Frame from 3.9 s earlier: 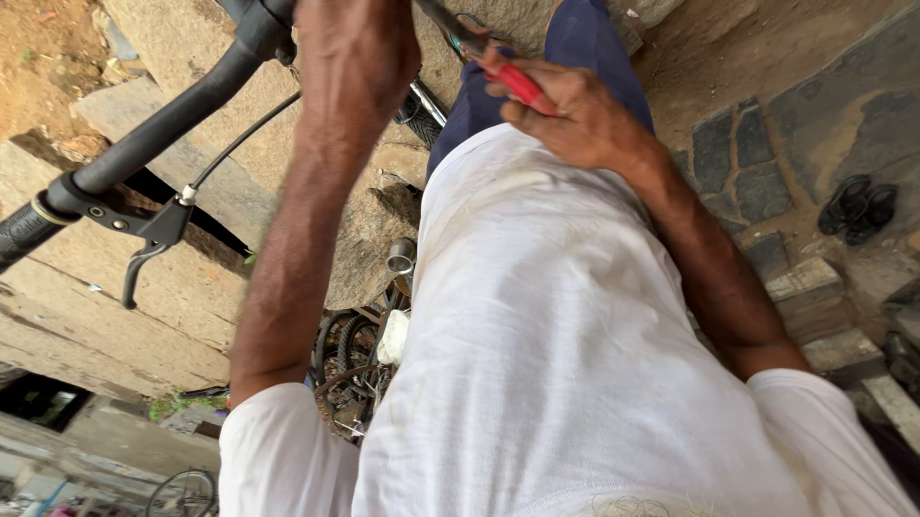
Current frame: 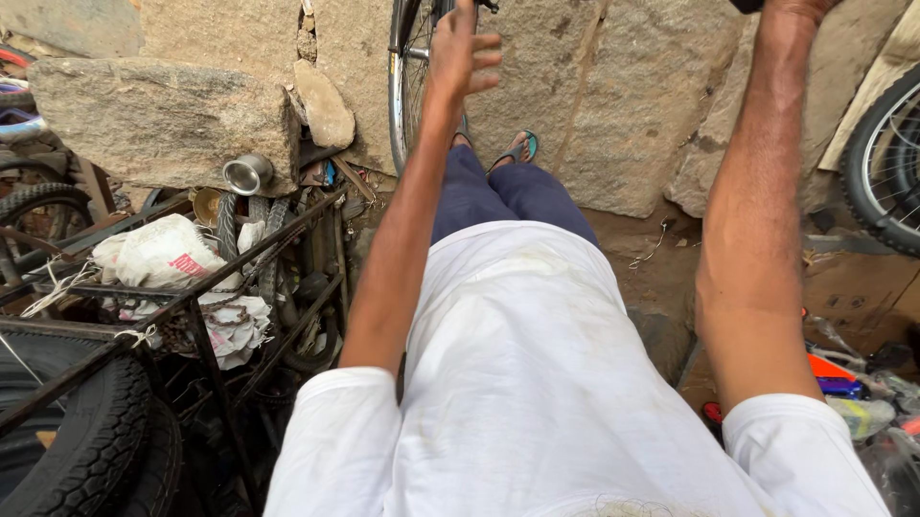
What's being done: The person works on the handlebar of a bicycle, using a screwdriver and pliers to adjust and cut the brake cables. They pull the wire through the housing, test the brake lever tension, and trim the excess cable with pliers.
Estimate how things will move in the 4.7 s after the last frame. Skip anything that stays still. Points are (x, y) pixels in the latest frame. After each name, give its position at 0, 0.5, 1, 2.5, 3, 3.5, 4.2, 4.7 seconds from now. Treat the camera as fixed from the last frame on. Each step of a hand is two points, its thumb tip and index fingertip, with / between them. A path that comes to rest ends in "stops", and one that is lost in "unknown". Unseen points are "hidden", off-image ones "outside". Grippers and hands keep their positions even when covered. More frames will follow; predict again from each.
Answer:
red-handled pliers: hidden hidden outside (733, 242) (655, 81) (656, 60) (651, 51) (641, 41)
long black brake cable: hidden (304, 39) (300, 91) (525, 100) (559, 47) outside outside outside
left hand: (458, 10)/(461, 6) (58, 65)/(82, 58) outside unknown

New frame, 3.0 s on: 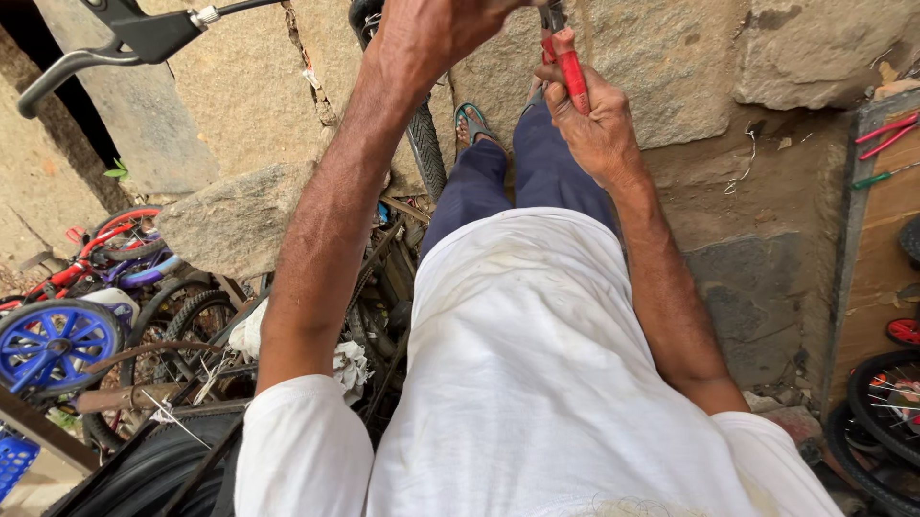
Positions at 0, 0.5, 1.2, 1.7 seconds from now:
red-handled pliers: (563, 50) (554, 31) (547, 23) (540, 14)
long black brake cable: (478, 48) outside outside outside
right hand: (550, 90)/(542, 74) (550, 85)/(550, 50) (528, 63)/(546, 26) (514, 71)/(532, 38)

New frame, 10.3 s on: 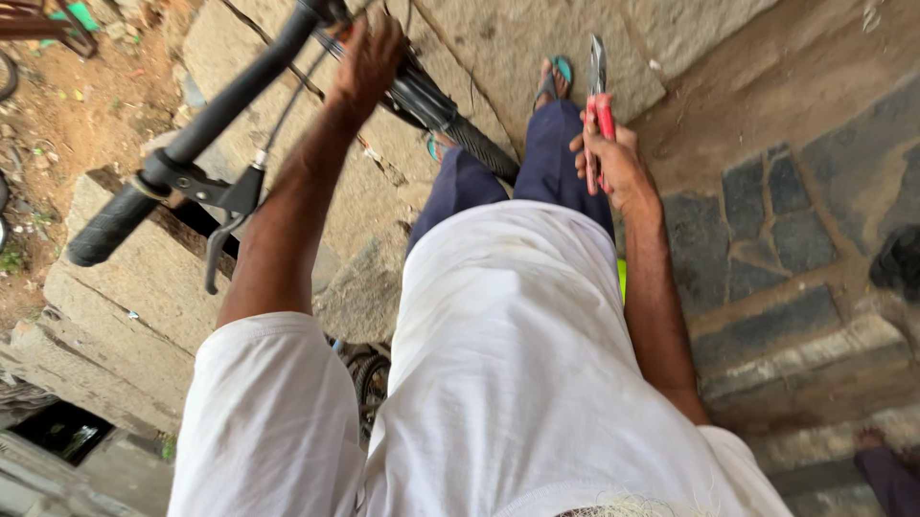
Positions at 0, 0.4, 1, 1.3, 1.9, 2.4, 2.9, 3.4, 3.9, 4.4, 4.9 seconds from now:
red-handled pliers: (599, 109) (596, 114) (639, 132) (608, 141) (658, 109) (688, 168) (673, 142) (666, 144) (647, 149) (573, 183) (560, 179)
long black brake cable: hidden hidden (511, 214) (397, 214) (486, 187) (460, 119) (443, 166) (407, 177) (426, 259) (356, 251) (342, 247)
left hand: (379, 67)/(397, 34) (415, 112)/(395, 104) (451, 209)/(427, 178) (567, 245)/(564, 184) (448, 211)/(446, 154) (453, 128)/(468, 120) (426, 172)/(440, 166) (395, 185)/(404, 179) (457, 179)/(446, 129) (497, 156)/(495, 170) (497, 154)/(498, 184)
right hand: (586, 124)/(579, 118) (579, 129)/(573, 120) (614, 167)/(616, 152) (585, 189)/(592, 139) (626, 136)/(620, 94) (653, 198)/(653, 158) (654, 174)/(661, 133) (646, 185)/(658, 141) (622, 185)/(660, 134) (566, 214)/(581, 171) (550, 196)/(557, 168)

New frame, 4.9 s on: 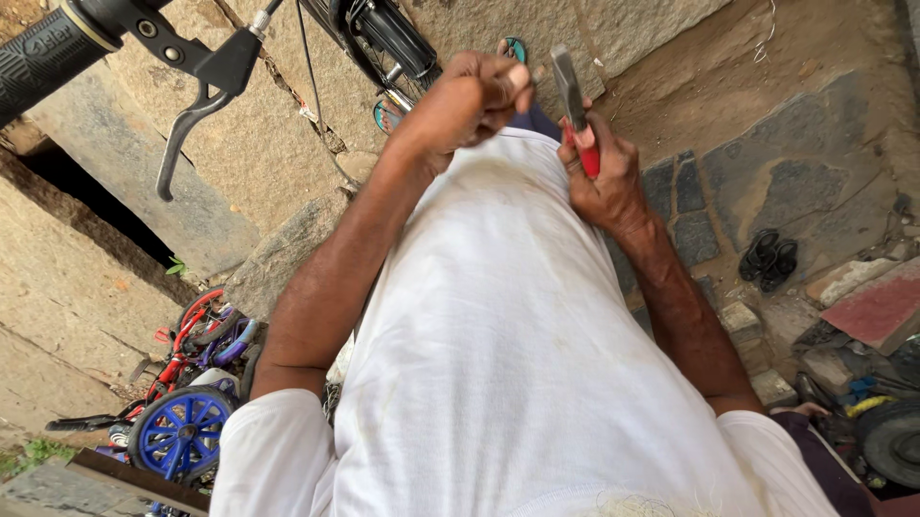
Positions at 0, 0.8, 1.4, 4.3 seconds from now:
red-handled pliers: (576, 118) (580, 105) (577, 97) hidden
yellow and orange bicycle with black handlebar: (359, 17) (359, 17) (359, 17) outside
long black brake cable: (338, 165) (328, 164) (319, 129) (297, 125)
left hand: (531, 73)/(524, 109) (510, 63)/(487, 99) (539, 52)/(523, 49) (472, 13)/outside
right hand: (564, 135)/(574, 106) (571, 143)/(582, 92) (557, 141)/(569, 116) outside

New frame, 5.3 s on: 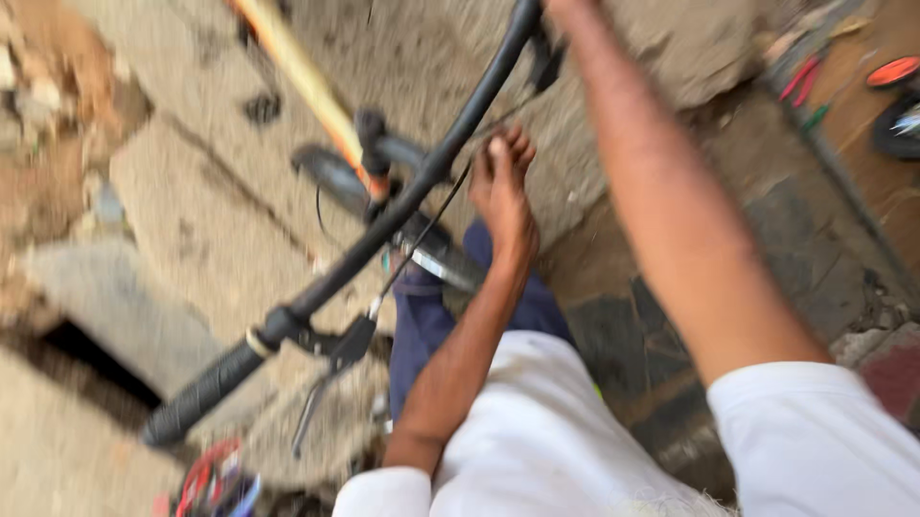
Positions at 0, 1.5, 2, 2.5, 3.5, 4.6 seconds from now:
red-handled pliers: hidden hidden hidden (672, 186) (528, 271) (713, 230)
yellow and orange bicycle with black handlebar: (377, 158) hidden hidden (411, 203) stops
long black brake cable: (496, 122) (446, 279) (410, 264) (410, 264) (391, 307) (542, 306)
left hand: (490, 156)/(506, 144) (451, 142)/(473, 197) (496, 271)/(474, 224) (372, 243)/(370, 247) (359, 290)/(372, 279) (525, 307)/(518, 308)

